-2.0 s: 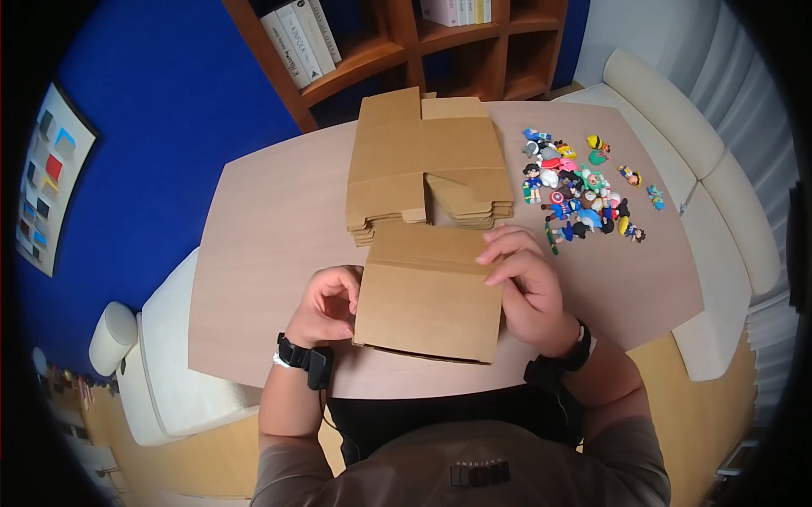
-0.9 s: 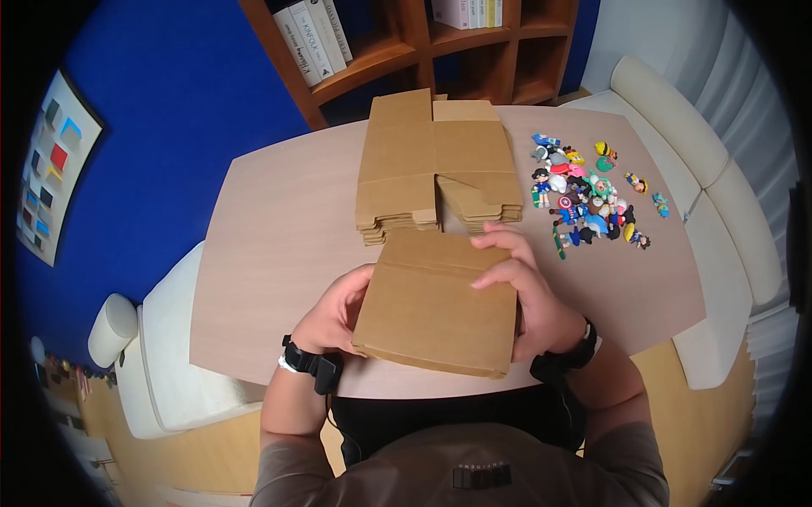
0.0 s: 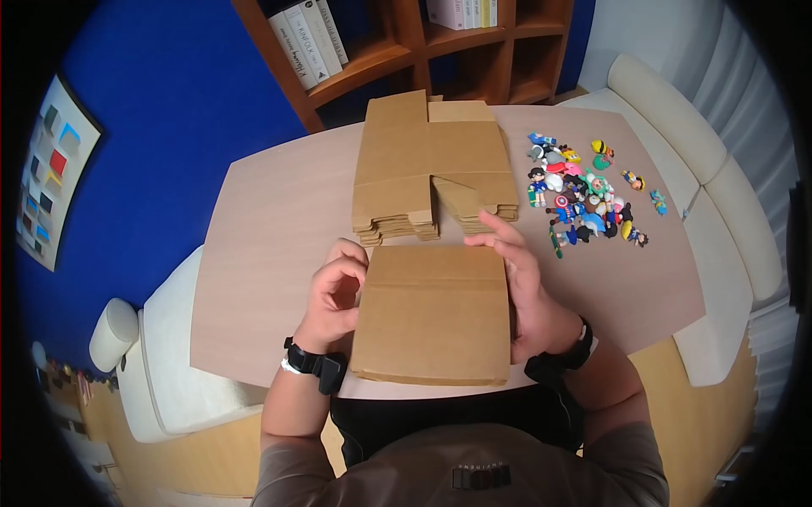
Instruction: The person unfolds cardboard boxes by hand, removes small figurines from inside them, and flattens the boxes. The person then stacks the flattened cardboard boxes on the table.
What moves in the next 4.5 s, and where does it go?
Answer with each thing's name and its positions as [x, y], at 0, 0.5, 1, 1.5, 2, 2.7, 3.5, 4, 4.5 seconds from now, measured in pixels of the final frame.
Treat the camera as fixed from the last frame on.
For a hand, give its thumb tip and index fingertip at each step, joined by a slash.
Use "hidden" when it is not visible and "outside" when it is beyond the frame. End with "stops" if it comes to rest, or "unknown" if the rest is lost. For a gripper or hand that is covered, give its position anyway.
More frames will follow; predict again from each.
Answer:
brown cardboard box: [433, 313] [427, 311] [420, 316] [414, 310] [415, 311] [419, 312] [444, 284] [483, 257] [547, 191]
dark brown figurine: hidden hidden hidden [399, 334] [399, 335] [403, 337] [424, 323] hidden hidden
left hand: [373, 310]/[362, 251] [367, 323]/[373, 237] [361, 309]/[379, 259] [339, 298]/[342, 269] [340, 304]/[340, 275] [344, 314]/[341, 282] [358, 324]/[348, 300] [368, 302]/[345, 233] [373, 281]/[368, 249]
right hand: [479, 359]/[492, 239] [489, 361]/[497, 223] [480, 356]/[457, 243] [480, 330]/[460, 246] [493, 372]/[456, 247] [488, 362]/[458, 266] [535, 246]/[528, 256] [562, 207]/[539, 203] [564, 198]/[541, 187]

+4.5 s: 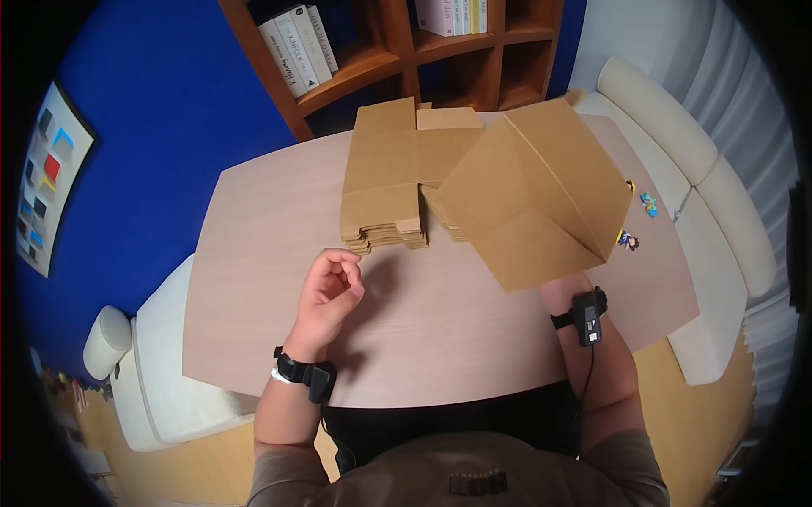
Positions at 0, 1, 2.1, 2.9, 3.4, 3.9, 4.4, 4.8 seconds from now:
brown cardboard box: [535, 196] [571, 191] [597, 191] [396, 254] [439, 267] [414, 289] [477, 288] [441, 234]
left hand: [362, 290]/[356, 258] [369, 294]/[368, 269] [378, 298]/[379, 275] [369, 282]/[369, 255] [399, 327]/[410, 292] [390, 304]/[392, 269] [377, 288]/[371, 249] [358, 278]/[359, 261]
right hand: [553, 204]/[529, 193] [562, 224]/[543, 206] [552, 217]/[550, 230] [495, 254]/[481, 268] [538, 226]/[511, 225] [511, 253]/[503, 272] [533, 224]/[508, 229] [546, 222]/[527, 199]

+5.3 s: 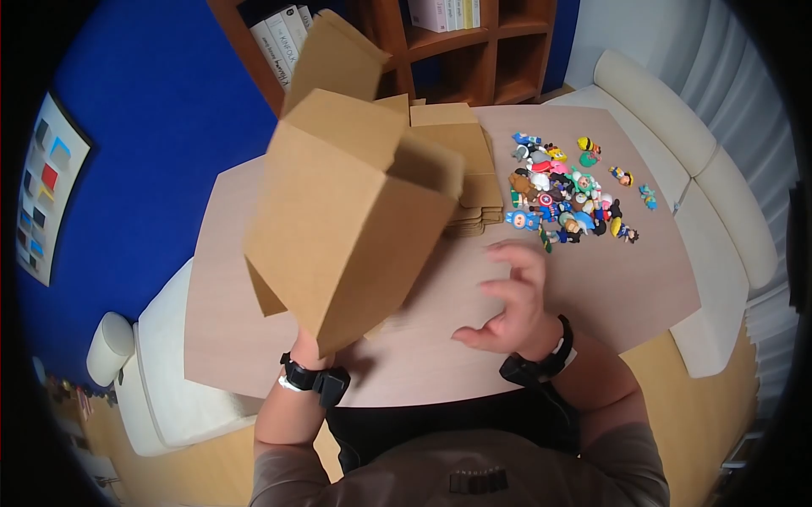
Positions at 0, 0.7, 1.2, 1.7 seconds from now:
brown cardboard box: [349, 215] [389, 179] [421, 171] [443, 210]
left hand: [337, 269]/[345, 257] [362, 294]/[358, 253] [374, 295]/[371, 239] [396, 310]/[404, 275]
right hand: [450, 332]/[482, 280] [457, 279]/[497, 216] [469, 252]/[529, 197] [462, 268]/[529, 209]

